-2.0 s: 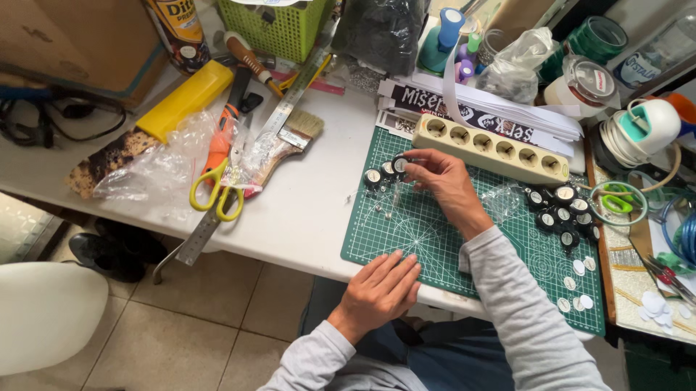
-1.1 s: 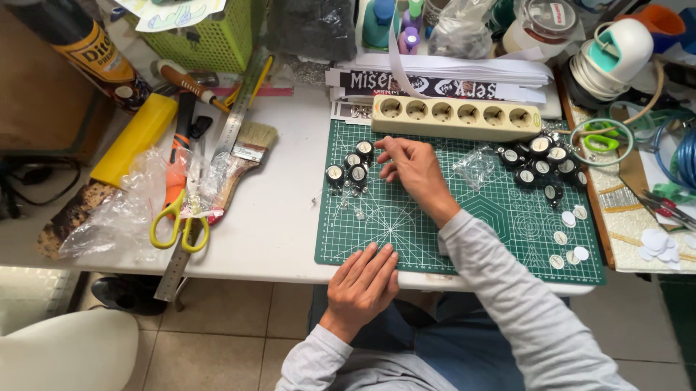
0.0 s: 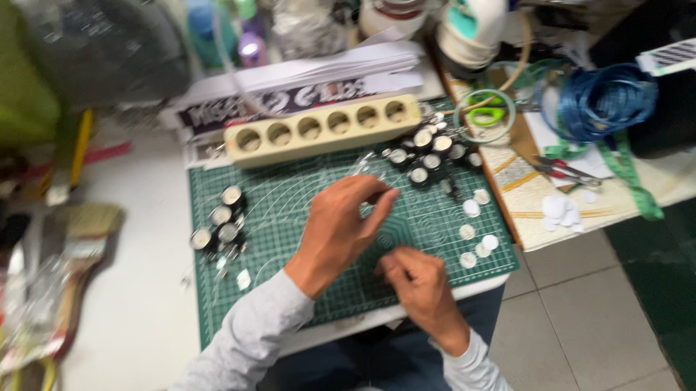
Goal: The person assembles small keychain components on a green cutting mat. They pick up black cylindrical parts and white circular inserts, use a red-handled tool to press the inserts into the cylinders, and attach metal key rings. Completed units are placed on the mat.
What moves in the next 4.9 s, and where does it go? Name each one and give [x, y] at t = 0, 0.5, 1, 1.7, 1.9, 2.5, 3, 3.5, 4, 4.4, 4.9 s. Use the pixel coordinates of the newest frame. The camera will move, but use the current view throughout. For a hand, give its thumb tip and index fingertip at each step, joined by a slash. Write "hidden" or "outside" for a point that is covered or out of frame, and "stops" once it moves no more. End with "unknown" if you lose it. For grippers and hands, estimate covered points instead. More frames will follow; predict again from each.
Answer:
black badge reel with clear strap: [432, 162] [432, 162] [438, 157] [405, 202] [382, 208] [382, 193] [383, 189] [379, 185] [384, 194] stops
red-handled thread snips: [565, 172] [565, 172] [565, 172] [565, 172] [565, 172] [565, 172] [578, 153] [546, 197] [461, 228] [445, 234] [439, 220]
round white printed insert: [432, 161] [432, 161] [438, 156] [405, 202] [382, 208] [382, 193] [383, 189] [379, 185] [384, 194] stops
left hand: [394, 195]/[386, 193] [385, 206]/[381, 197] [388, 208]/[387, 198] [377, 201]/[396, 192] [365, 194]/[387, 200] [358, 176]/[390, 177] [362, 172]/[396, 173] [358, 168]/[392, 172] [366, 178]/[398, 177] [365, 180]/[395, 174] [366, 184]/[395, 180]
right hand: [386, 258]/[385, 268] [446, 203]/[452, 187] [425, 164]/[451, 138] [380, 214]/[420, 188] [356, 224]/[390, 190] [556, 173]/[563, 154] [572, 155]/[574, 148] [568, 171]/[552, 182] [437, 235]/[437, 194] [414, 237]/[416, 202] [412, 223]/[410, 187]

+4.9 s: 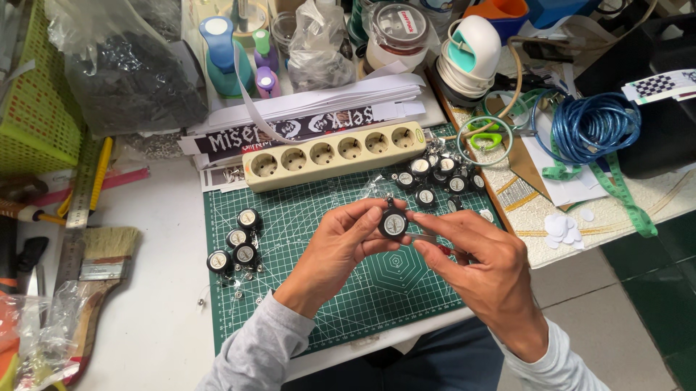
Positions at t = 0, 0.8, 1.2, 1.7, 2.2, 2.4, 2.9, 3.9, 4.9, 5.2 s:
black badge reel with clear strap: [394, 224] [394, 224] [367, 222] [369, 231] [356, 220] [357, 219] [372, 234] [363, 224] [398, 230] [399, 233]
red-handled thread snips: [444, 243] [442, 242] [438, 243] [431, 248] [427, 249] [427, 250] [429, 248] [432, 244] [444, 249] [443, 252]
round white printed insert: [394, 224] [396, 224] [366, 226] hidden hidden hidden hidden [363, 224] [399, 230] [400, 233]
left hand: [376, 209]/[401, 206] [377, 210]/[399, 210] [392, 228]/[393, 222] [402, 241]/[403, 232] [384, 216]/[387, 219] [384, 213]/[395, 216] [398, 243]/[402, 235] [358, 190]/[388, 215] [382, 217]/[409, 215] [382, 219]/[410, 220]
right hand: [419, 246]/[416, 212] [425, 245]/[420, 214] [444, 227]/[418, 230] [422, 240]/[408, 252] [431, 240]/[413, 245] [432, 237]/[412, 243] [419, 245]/[408, 236] [439, 239]/[418, 233] [425, 259]/[429, 225] [424, 260]/[427, 225]

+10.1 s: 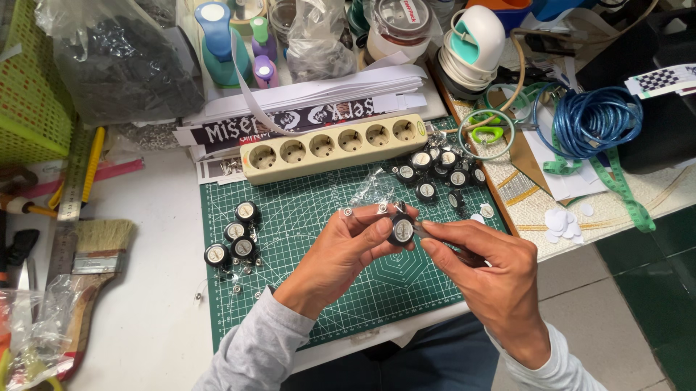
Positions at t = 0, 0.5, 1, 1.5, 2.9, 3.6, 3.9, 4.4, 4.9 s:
red-handled thread snips: [448, 247] [449, 245] [450, 243] [451, 244] [451, 247] [451, 251] [464, 247] [471, 246] [463, 284]
left hand: [387, 222]/[408, 213] [388, 223]/[407, 212] [390, 224]/[410, 212] [391, 227]/[408, 214] [393, 236]/[406, 219] [392, 240]/[406, 217] [392, 236]/[407, 215] [397, 248]/[408, 215] [399, 259]/[407, 226]
right hand: [428, 246]/[426, 221] [428, 243]/[429, 220] [429, 242]/[430, 219] [429, 243]/[430, 217] [424, 246]/[431, 226] [426, 248]/[434, 223] [437, 244]/[447, 217] [453, 248]/[455, 233] [411, 259]/[425, 220]

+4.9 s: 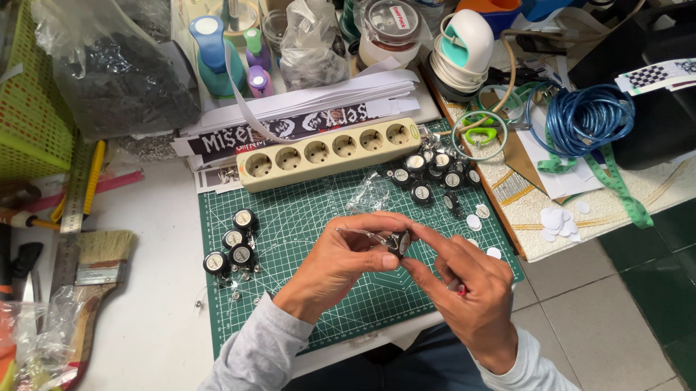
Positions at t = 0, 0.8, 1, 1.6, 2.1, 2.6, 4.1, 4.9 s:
black badge reel with clear strap: [399, 243] [402, 248] [402, 246] [404, 240] [405, 237] [405, 235] [402, 229] [385, 215]
red-handled thread snips: [458, 286] [467, 268] [463, 262] [457, 270] [455, 275] [454, 276] [451, 281] [488, 248]
round white printed insert: [405, 243] [407, 250] [407, 250] [406, 248] [406, 247] [406, 246] [408, 247] [442, 252]
left hand: [394, 262]/[402, 228] [395, 266]/[407, 231] [396, 265]/[408, 230] [397, 257]/[408, 225] [397, 256]/[408, 224] [397, 253]/[409, 221] [394, 247]/[404, 213] [378, 230]/[378, 192]
right hand: [406, 262]/[418, 222] [413, 260]/[419, 239] [414, 253]/[420, 241] [415, 250]/[423, 241] [413, 250]/[423, 242] [412, 251]/[422, 244] [409, 257]/[419, 251] [460, 251]/[450, 253]

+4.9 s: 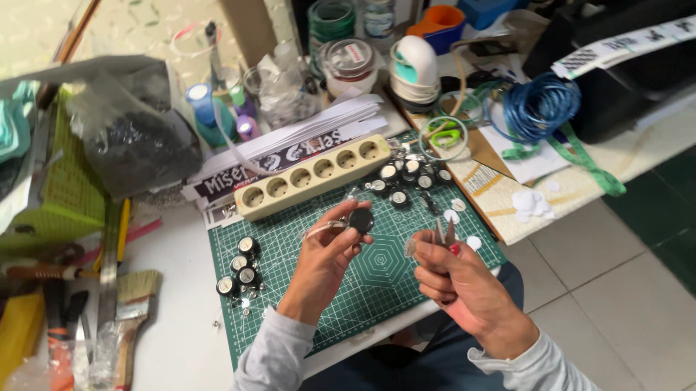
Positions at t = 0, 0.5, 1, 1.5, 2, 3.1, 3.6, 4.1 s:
black badge reel with clear strap: [361, 220] [359, 264] [372, 262] [382, 255] [365, 291] [351, 285] [356, 286] [358, 287]
red-handled thread snips: [449, 241] [463, 257] [457, 261] [438, 240] [415, 263] [415, 279] [408, 278] [405, 276]
round white printed insert: [411, 248] [416, 264] [422, 197] [407, 182] [375, 207] [373, 284] [364, 290] [364, 290]
left hand: [354, 233]/[355, 201] [347, 270]/[349, 249] [361, 278]/[363, 248] [424, 357]/[423, 333] [354, 299]/[359, 268] [339, 288]/[343, 265] [343, 291]/[346, 267] [346, 296]/[349, 270]
right hand: [425, 246]/[419, 248] [438, 262]/[427, 264] [418, 266]/[424, 207] [397, 255]/[413, 189] [376, 285]/[384, 213] [385, 284]/[375, 271] [377, 290]/[372, 275] [375, 289]/[375, 286]

